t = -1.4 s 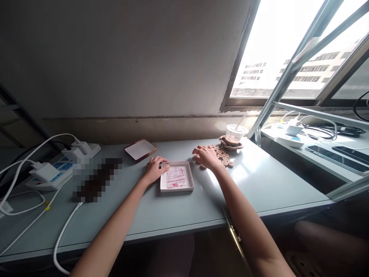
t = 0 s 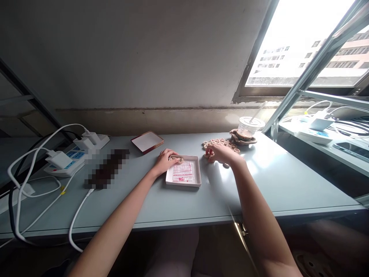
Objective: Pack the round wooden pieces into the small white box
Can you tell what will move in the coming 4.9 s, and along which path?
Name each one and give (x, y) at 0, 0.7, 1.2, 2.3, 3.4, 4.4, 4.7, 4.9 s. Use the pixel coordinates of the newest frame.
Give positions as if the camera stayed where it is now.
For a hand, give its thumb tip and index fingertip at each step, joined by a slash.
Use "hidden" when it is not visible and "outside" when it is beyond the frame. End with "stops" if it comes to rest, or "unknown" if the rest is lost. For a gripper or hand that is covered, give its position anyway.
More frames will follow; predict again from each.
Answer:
round wooden piece: (210, 154) (189, 158) stops
round wooden piece: hidden hidden hidden hidden (182, 158) (175, 165) stops
right hand: (210, 159)/(208, 154) (189, 162)/(188, 160) (195, 157)/(194, 158) (192, 162)/(191, 157) (185, 159)/(182, 156) (207, 149)/(205, 147) (205, 148)/(203, 142) (202, 148)/(202, 147)

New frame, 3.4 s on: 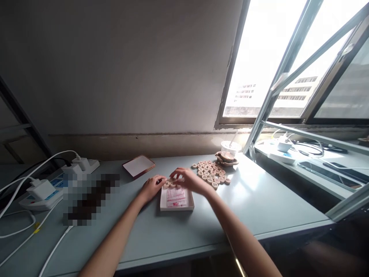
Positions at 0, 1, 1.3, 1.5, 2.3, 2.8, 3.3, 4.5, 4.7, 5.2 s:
round wooden piece: (172, 182) (165, 189) stops
round wooden piece: hidden hidden (194, 168) (191, 171) (176, 184) (168, 189) stops
round wooden piece: hidden hidden hidden hidden hidden (197, 171) (190, 173) (170, 189) stops
round wooden piece: hidden hidden hidden hidden hidden hidden hidden hidden (195, 173) (180, 185)
left hand: (166, 179)/(167, 180) (167, 189)/(169, 178) (166, 186)/(168, 179) (165, 184)/(167, 180) (165, 182)/(169, 177) (168, 186)/(170, 179) (169, 186)/(169, 179) (168, 184)/(168, 180) (170, 183)/(168, 179) (176, 188)/(173, 179)
right hand: (175, 182)/(172, 179) (195, 171)/(193, 169) (194, 170)/(192, 165) (191, 171)/(191, 170) (174, 191)/(173, 189) (196, 171)/(196, 164) (189, 172)/(189, 171) (193, 175)/(192, 172) (197, 176)/(195, 174) (185, 192)/(184, 188)

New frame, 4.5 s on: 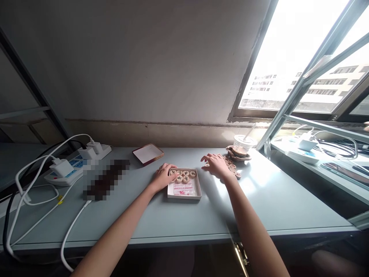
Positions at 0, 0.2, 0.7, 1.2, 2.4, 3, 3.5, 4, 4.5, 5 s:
round wooden piece: hidden (207, 164) (193, 176) (187, 175) stops
round wooden piece: hidden hidden hidden hidden hidden hidden (193, 165) (177, 179) (177, 178) (174, 181)
left hand: (177, 174)/(177, 169) (179, 173)/(177, 168) (185, 178)/(182, 169) (181, 172)/(180, 168) (167, 168)/(168, 167) stops
right hand: (202, 167)/(201, 163) (207, 168)/(204, 166) (194, 182)/(193, 179) (200, 169)/(199, 170) (172, 181)/(170, 178) (193, 171)/(193, 169) (191, 171)/(192, 169) (176, 182)/(176, 179) (176, 182)/(177, 182) (205, 157)/(203, 158)

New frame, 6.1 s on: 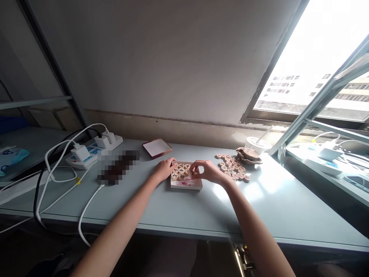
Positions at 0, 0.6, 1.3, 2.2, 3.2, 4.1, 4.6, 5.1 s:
round wooden piece: (193, 171) (192, 175) (187, 176) stops
round wooden piece: hidden hidden hidden (204, 167) (194, 177) stops
round wooden piece: hidden hidden hidden hidden (226, 169) (187, 173) (179, 179) (173, 181)
left hand: (175, 164)/(177, 163) (177, 163)/(177, 163) (176, 164)/(176, 163) (186, 171)/(188, 168) (173, 158)/(172, 160) (173, 162)/(172, 168) stops
right hand: (193, 175)/(191, 171) (194, 176)/(196, 179) (210, 165)/(210, 167) (205, 169)/(205, 167) (222, 170)/(226, 170) (185, 176)/(184, 174) (177, 179)/(180, 182) (227, 170)/(230, 169)

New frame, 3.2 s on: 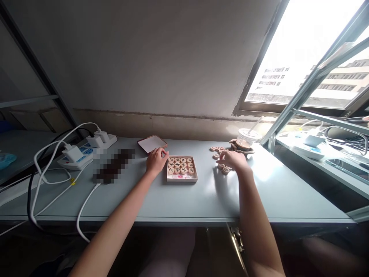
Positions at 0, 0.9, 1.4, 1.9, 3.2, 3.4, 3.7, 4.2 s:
round wooden piece: (220, 160) (182, 167) (175, 173) (169, 175) stops
round wooden piece: hidden hidden hidden (220, 161) (180, 174) (176, 175) stops
round wooden piece: hidden hidden hidden hidden hidden hidden (228, 175) (189, 172)
left hand: (168, 153)/(167, 155) (169, 157)/(167, 163) stops
right hand: (216, 161)/(220, 162) (180, 169)/(180, 167) (173, 173)/(176, 175) (220, 162)/(223, 161) (183, 172)/(183, 176) (198, 163)/(196, 165) (229, 180)/(224, 176) (188, 176)/(186, 172)

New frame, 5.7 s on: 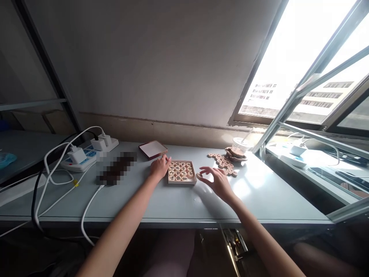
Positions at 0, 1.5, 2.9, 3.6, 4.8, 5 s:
round wooden piece: (199, 175) (193, 177) stops
right hand: (200, 176)/(200, 169) (191, 173)/(193, 176) (189, 175)/(195, 178) (191, 184)/(190, 180) (215, 167)/(215, 160) (227, 175)/(223, 172)

